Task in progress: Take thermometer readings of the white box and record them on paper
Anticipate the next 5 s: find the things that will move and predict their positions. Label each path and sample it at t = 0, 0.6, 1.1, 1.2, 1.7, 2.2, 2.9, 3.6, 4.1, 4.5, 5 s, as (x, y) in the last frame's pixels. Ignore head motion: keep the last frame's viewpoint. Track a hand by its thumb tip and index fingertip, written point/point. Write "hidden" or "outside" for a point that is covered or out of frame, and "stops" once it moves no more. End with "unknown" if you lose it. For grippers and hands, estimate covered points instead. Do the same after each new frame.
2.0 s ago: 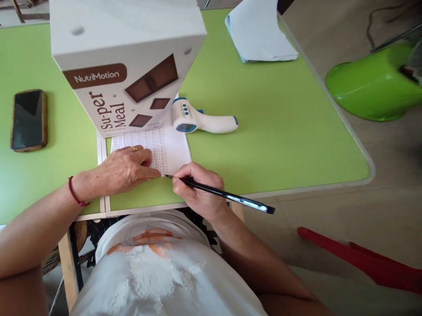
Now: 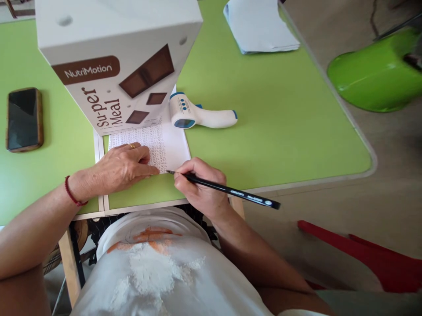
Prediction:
white NutriMotion Super Meal box: (117, 67) (117, 67) (117, 67) (117, 67) (117, 67) (114, 70) (107, 84) (125, 103) (125, 103) (123, 105) (121, 104)
white and blue infrared thermometer: (199, 114) (199, 114) (199, 114) (199, 114) (199, 114) (199, 114) (232, 66) (163, 128) (162, 128) (157, 131) (154, 132)
black pen: (224, 189) (224, 189) hidden hidden (189, 151) (210, 137) stops
left hand: (149, 170)/(157, 173) (150, 171)/(157, 172) (149, 171)/(157, 172) (149, 171)/(155, 173) (152, 180)/(145, 179) (104, 109)/(58, 50) (96, 105)/(84, 88) (111, 123)/(100, 98) (116, 133)/(107, 102) (116, 138)/(112, 110) (114, 141)/(112, 122)
right hand: (176, 174)/(180, 181) (177, 174)/(180, 181) (180, 174)/(184, 180) (186, 171)/(188, 173) (210, 151)/(201, 154) (203, 141)/(192, 140) (209, 96)/(212, 77) (136, 152)/(139, 145) (135, 157)/(140, 156) (132, 161)/(139, 159) (127, 161)/(138, 155)

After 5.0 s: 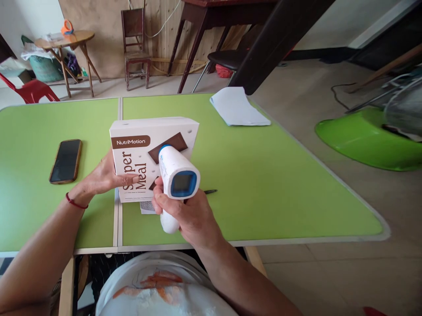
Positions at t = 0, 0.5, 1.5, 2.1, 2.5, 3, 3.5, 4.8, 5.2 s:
white NutriMotion Super Meal box: (149, 158) (148, 158) (106, 123) (103, 117) stops
white and blue infrared thermometer: (175, 183) (176, 183) (218, 157) (239, 162) stops
black pen: (208, 191) (208, 191) (208, 191) (208, 191) (253, 157) (262, 188) (231, 192) (229, 204) (226, 202)
paper sheets with handwritten records: (148, 207) (148, 207) (148, 207) (148, 207) (167, 174) (172, 183) (171, 180) (163, 191) (162, 192)
left hand: (141, 182)/(140, 167) (139, 183)/(140, 162) (107, 141)/(91, 122) (91, 134)/(63, 111) (176, 229)/(171, 175) (155, 214)/(169, 199) (167, 227)/(170, 208) (147, 237)/(152, 237) (144, 233)/(149, 234)
right hand: (152, 198)/(159, 194) (152, 198)/(158, 193) (217, 167)/(214, 150) (205, 188)/(198, 188) (234, 174)/(231, 174) (222, 178)/(206, 172) (205, 186)/(192, 178) (205, 196)/(196, 198) (202, 202)/(198, 201)

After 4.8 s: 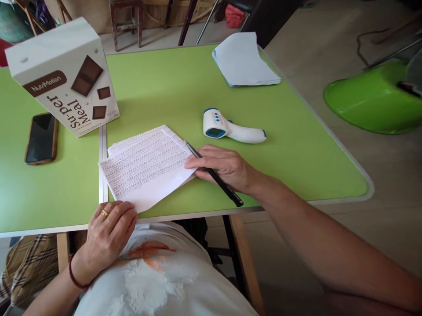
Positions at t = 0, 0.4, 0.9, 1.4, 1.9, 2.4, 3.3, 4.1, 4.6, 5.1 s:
black pen: (214, 175) (214, 173) (219, 169) (216, 169) (217, 169) (213, 162) (197, 184) (207, 183) (230, 173) (216, 184)
left hand: (132, 213)/(137, 213) (130, 210)/(134, 210) (129, 202)/(126, 208) (129, 201)/(126, 210) (129, 201)/(125, 211) (122, 201)/(159, 190) (130, 195)/(164, 190) (120, 199)/(152, 195) (102, 216)/(134, 206) (139, 201)/(139, 198)
right hand: (192, 168)/(184, 171) (190, 175)/(186, 174) (190, 166)/(195, 169) (189, 167)/(196, 170) (190, 167)/(198, 170) (190, 166)/(194, 159) (186, 177)/(169, 183) (198, 172)/(176, 180) (222, 159)/(201, 164) (196, 176)/(185, 179)

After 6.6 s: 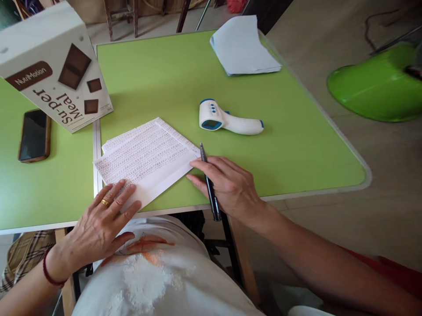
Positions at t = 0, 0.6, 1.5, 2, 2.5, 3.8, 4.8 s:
white NutriMotion Super Meal box: (56, 70) (56, 70) (56, 70) (50, 76) (29, 49) (63, 73) (63, 73)
black pen: (210, 183) (205, 142) (193, 153) (181, 147) (185, 149) (189, 140) (228, 168)
paper sheets with handwritten records: (146, 162) (145, 156) (153, 168) (152, 173) (152, 173) (152, 173) (137, 150)
left hand: (133, 227)/(140, 205) (145, 196)/(144, 169) (117, 182)/(97, 149) (77, 103)/(45, 92) (60, 98)/(53, 95) (90, 122)/(41, 78) (92, 164)/(112, 156)
right hand: (192, 175)/(186, 165) (189, 138)/(177, 133) (175, 162)/(170, 141) (170, 170)/(157, 138) (175, 179)/(159, 141) (193, 130)/(172, 126) (166, 162)/(164, 166)

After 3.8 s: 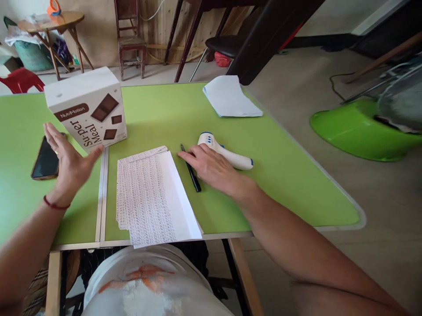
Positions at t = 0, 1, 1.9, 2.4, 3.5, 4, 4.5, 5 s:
black pen: (191, 169) (230, 199) stops
paper sheets with handwritten records: (155, 197) (144, 175) stops
left hand: (107, 147)/(74, 113) (103, 184)/(121, 178) (117, 196)/(116, 193) (129, 202)/(137, 197) (132, 206)/(133, 205) (131, 207)/(133, 204) (135, 200)/(132, 204) (130, 198)/(125, 202)
right hand: (194, 160)/(176, 155) (170, 188)/(168, 191) (175, 187)/(174, 192) (171, 192)/(164, 198) (164, 198)/(165, 203) (165, 200)/(164, 204) (158, 197)/(159, 200) (157, 194)/(164, 198)

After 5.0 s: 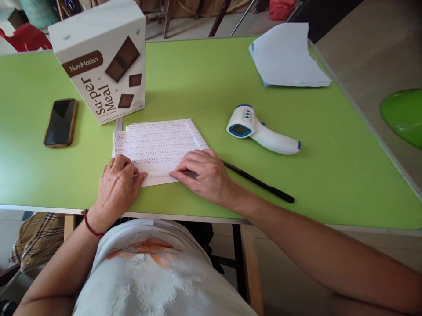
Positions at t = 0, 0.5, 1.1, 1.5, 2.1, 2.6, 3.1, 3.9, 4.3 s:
left hand: (140, 173)/(134, 177) (137, 173)/(134, 176) (146, 174)/(164, 172) (144, 175)/(163, 171) (145, 175)/(164, 173) (143, 173)/(163, 172) (146, 178)/(162, 173) (124, 175)/(121, 180) (122, 173)/(118, 180)
right hand: (170, 170)/(177, 176) (168, 170)/(178, 174) (167, 169)/(180, 170) (175, 167)/(181, 162) (185, 165)/(191, 158) (205, 160)/(205, 152) (172, 180)/(165, 181) stops

